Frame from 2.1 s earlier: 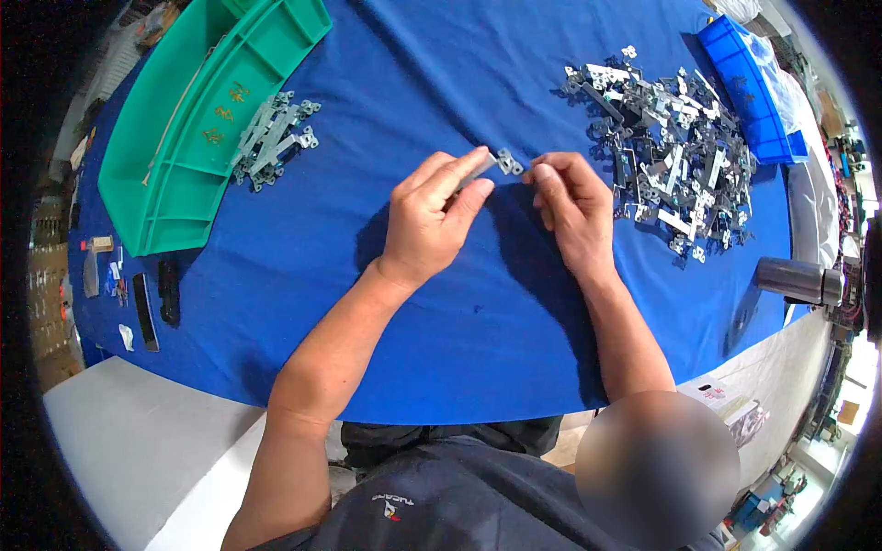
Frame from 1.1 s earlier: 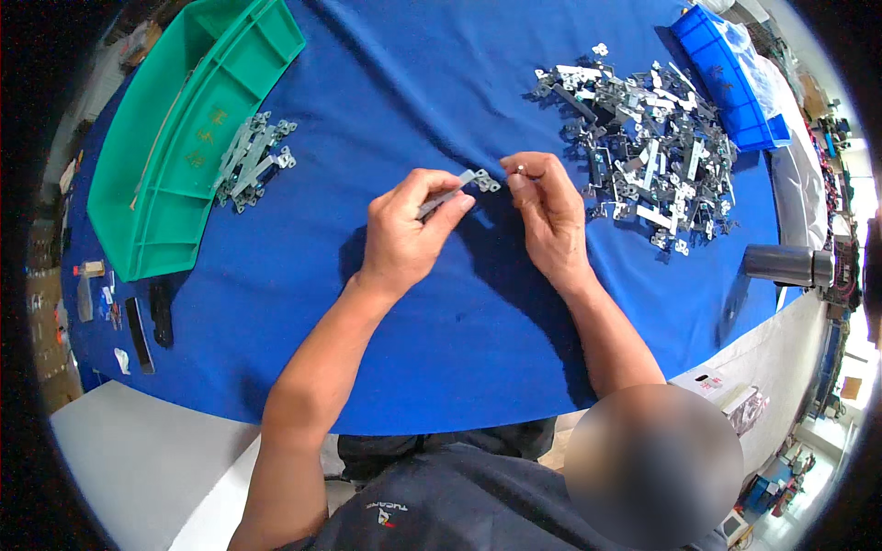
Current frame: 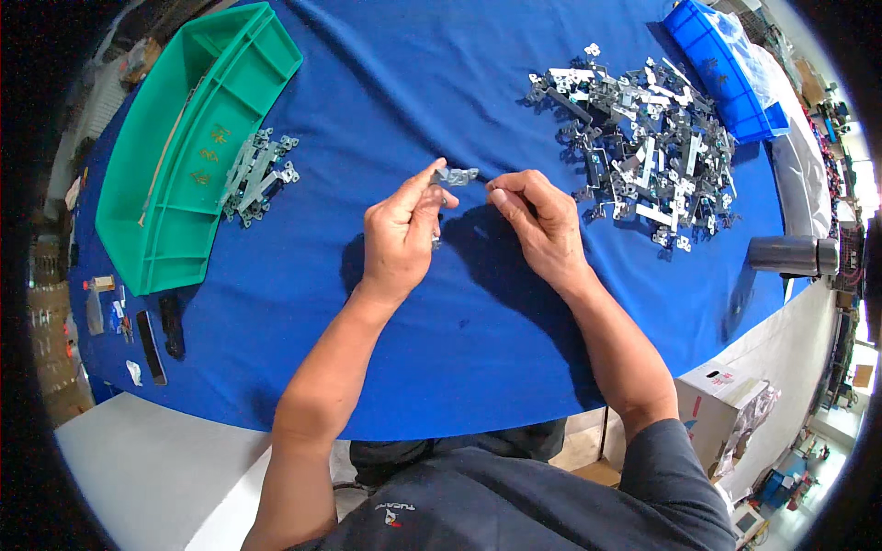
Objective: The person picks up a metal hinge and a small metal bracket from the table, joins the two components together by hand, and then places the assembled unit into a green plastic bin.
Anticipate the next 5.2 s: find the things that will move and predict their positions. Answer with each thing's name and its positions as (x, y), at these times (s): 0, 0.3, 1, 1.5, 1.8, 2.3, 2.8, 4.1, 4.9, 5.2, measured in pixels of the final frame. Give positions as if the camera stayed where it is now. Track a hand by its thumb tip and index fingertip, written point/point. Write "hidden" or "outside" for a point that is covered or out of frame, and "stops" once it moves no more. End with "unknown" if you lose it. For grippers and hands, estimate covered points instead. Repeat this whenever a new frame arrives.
silver metal hinge: (445, 182) (458, 185) (459, 196) (464, 214) (451, 199) stops
left hand: (437, 187)/(440, 159) (444, 192)/(450, 170) (462, 200)/(459, 181) (472, 218)/(471, 199) (457, 202)/(454, 186) (463, 204)/(458, 191) (461, 206)/(459, 191) (459, 200)/(451, 189) (463, 199)/(453, 179) (465, 202)/(457, 187)

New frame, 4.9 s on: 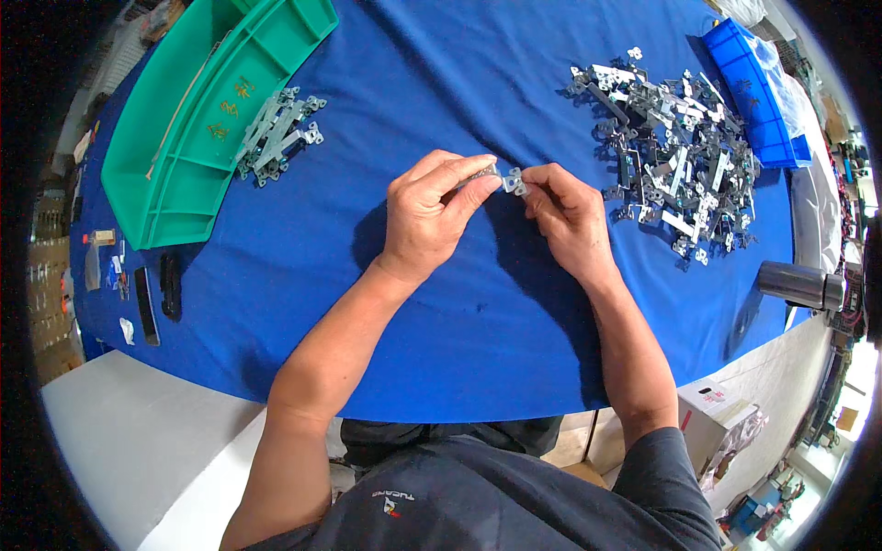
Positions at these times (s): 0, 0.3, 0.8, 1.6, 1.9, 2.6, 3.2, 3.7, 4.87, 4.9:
silver metal hinge: (487, 174) (486, 179) (490, 187) (486, 176) (489, 179) (484, 175) (492, 183) (499, 197) (490, 184) (487, 178)
thin metal pin: (524, 182) (523, 181) (522, 178) hidden hidden (523, 173) (521, 180) (520, 185) (540, 161) (532, 165)
left hand: (496, 181)/(489, 159) (498, 184)/(492, 168) (506, 194)/(496, 181) (495, 183)/(487, 169) (502, 185)/(492, 172) (495, 181)/(485, 168) (502, 190)/(496, 176) (511, 203)/(506, 189) (500, 190)/(493, 176) (497, 184)/(490, 170)
right hand: (524, 190)/(519, 184) (526, 193)/(522, 187) (530, 185)/(520, 180) (523, 189)/(516, 186) (524, 190)/(518, 185) (534, 176)/(525, 176) (523, 189)/(518, 186) (526, 184)/(520, 183) (537, 174)/(527, 174) (535, 176)/(526, 177)

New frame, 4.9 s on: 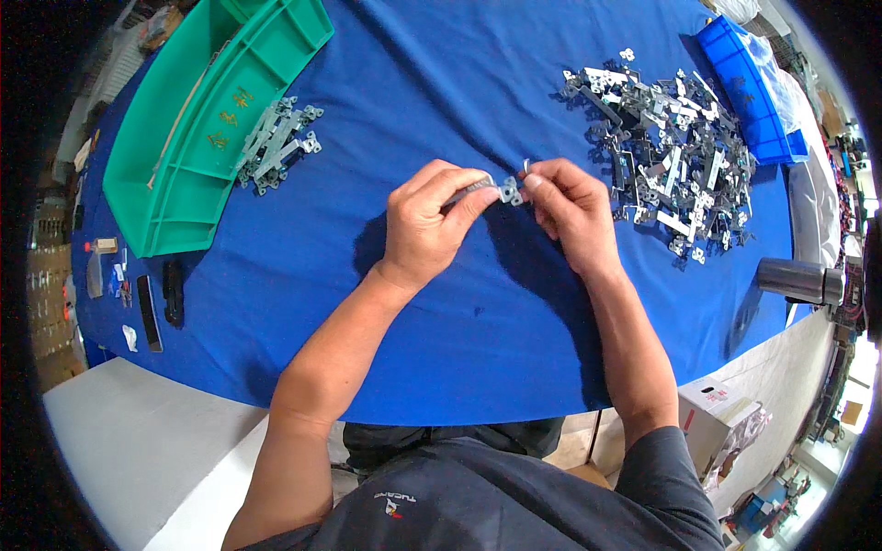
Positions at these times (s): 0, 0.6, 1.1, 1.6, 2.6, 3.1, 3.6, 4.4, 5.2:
silver metal hinge: (481, 183) (485, 189) (490, 194) (476, 180) (461, 173) (471, 174) (473, 174) (469, 183) (459, 175)
thin metal pin: (525, 169) (513, 184) (532, 191) (525, 187) (510, 178) (512, 186) (512, 189) hidden hidden
left hand: (491, 189)/(483, 176) (493, 194)/(488, 181) (497, 199)/(493, 187) (489, 186)/(479, 177) (473, 173)/(467, 170) (480, 175)/(475, 172) (476, 178)/(478, 170) (471, 187)/(472, 172) (459, 180)/(460, 160)
right hand: (529, 180)/(520, 181) (523, 183)/(508, 177) (538, 171)/(528, 177) (516, 191)/(509, 189) (520, 187)/(514, 189) (515, 194)/(513, 190) (516, 197)/(515, 192) (512, 187)/(515, 175) (508, 196)/(510, 182)

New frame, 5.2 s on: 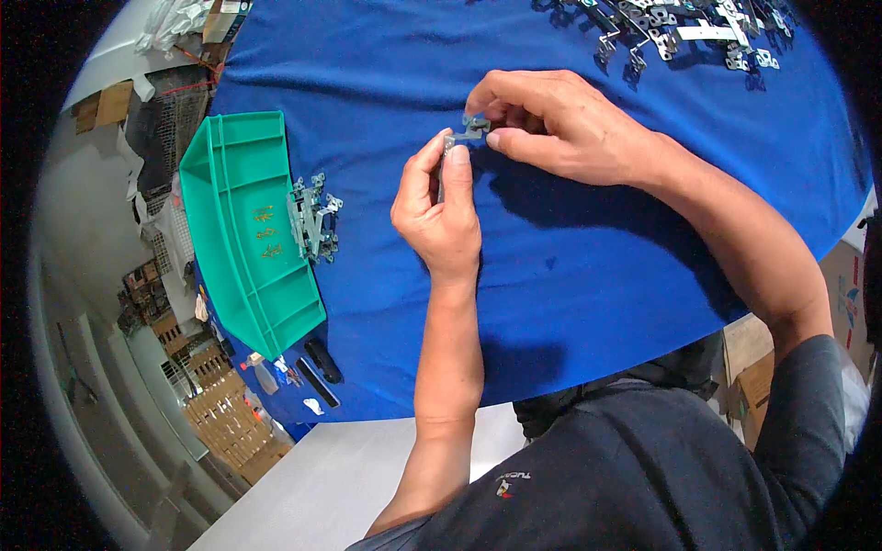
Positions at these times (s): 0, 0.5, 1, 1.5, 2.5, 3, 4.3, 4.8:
thin metal pin: hidden (480, 104) (481, 108) (481, 112) (484, 103) (486, 124) (488, 125) (486, 97)
right hand: (498, 133)/(494, 117) (496, 116)/(497, 107) (493, 135)/(494, 123) (498, 123)/(500, 117) (495, 110)/(500, 106) (496, 131)/(499, 117) (496, 130)/(496, 114) (496, 110)/(500, 101)

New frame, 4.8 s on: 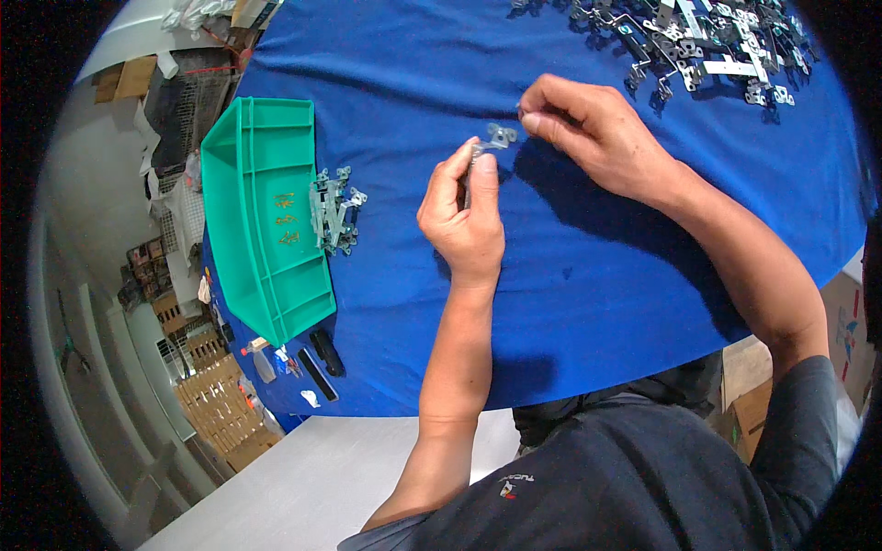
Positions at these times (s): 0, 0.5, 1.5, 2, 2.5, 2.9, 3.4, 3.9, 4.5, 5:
silver metal hinge: (480, 149) (478, 149) (481, 148) (511, 157) (320, 187) hidden hidden hidden hidden hidden
thin metal pin: (520, 110) (517, 136) (519, 136) (532, 103) (520, 95) (530, 90) (536, 88) (554, 107) (512, 118) (502, 116)
small stack of metal hinges: (335, 209) (335, 209) (335, 209) (335, 209) (335, 209) (342, 185) (339, 221) (222, 179) (229, 175) (229, 175)
left hand: (482, 156)/(473, 140) (481, 156)/(472, 140) (483, 156)/(474, 140) (520, 154)/(511, 138) (328, 189)/(311, 185) (352, 192)/(319, 167) (356, 217)/(337, 181) (241, 176)/(222, 141) (226, 155)/(208, 143) (729, 94)/(744, 55)
right hand: (529, 123)/(532, 115) (527, 143)/(529, 129) (525, 142)/(528, 129) (537, 119)/(538, 108) (526, 109)/(533, 107) (532, 101)/(537, 100) (536, 97)/(541, 99) (559, 116)/(562, 120) (523, 130)/(530, 124) (508, 143)/(504, 133)

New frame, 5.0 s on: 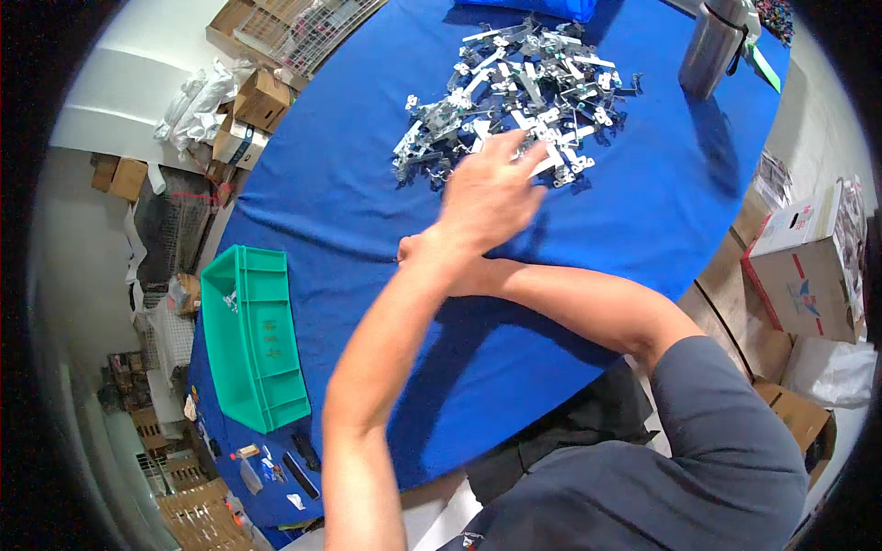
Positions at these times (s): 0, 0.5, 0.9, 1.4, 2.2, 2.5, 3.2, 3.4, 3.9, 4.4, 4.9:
thin metal pin: (397, 259) (393, 262) (390, 264) (387, 267) (393, 294) (394, 299) (400, 319) (402, 312) (407, 297) (412, 282) (436, 270)
tangled bunch of metal hinges: (425, 135) (425, 135) (454, 109) (406, 119) (387, 216) (392, 237) (384, 252) stops
left hand: (537, 189)/(542, 152) (509, 152)/(514, 133) (454, 118)/(436, 97) (376, 102)/(372, 99) (367, 210)/(371, 209) (363, 241)/(369, 243) (439, 224)/(437, 190) (455, 232)/(462, 185) (371, 285)/(352, 269) (373, 264)/(354, 255) (379, 258)/(362, 250)
right hand: (402, 276)/(401, 270) (397, 269)/(403, 267) (399, 271)/(391, 265) (397, 269)/(400, 265) (401, 300)/(405, 293) (406, 303)/(409, 293) (418, 319)/(416, 310) (411, 310)/(403, 305) (406, 284)/(414, 278) (411, 291)/(416, 284) (527, 274)/(509, 254)

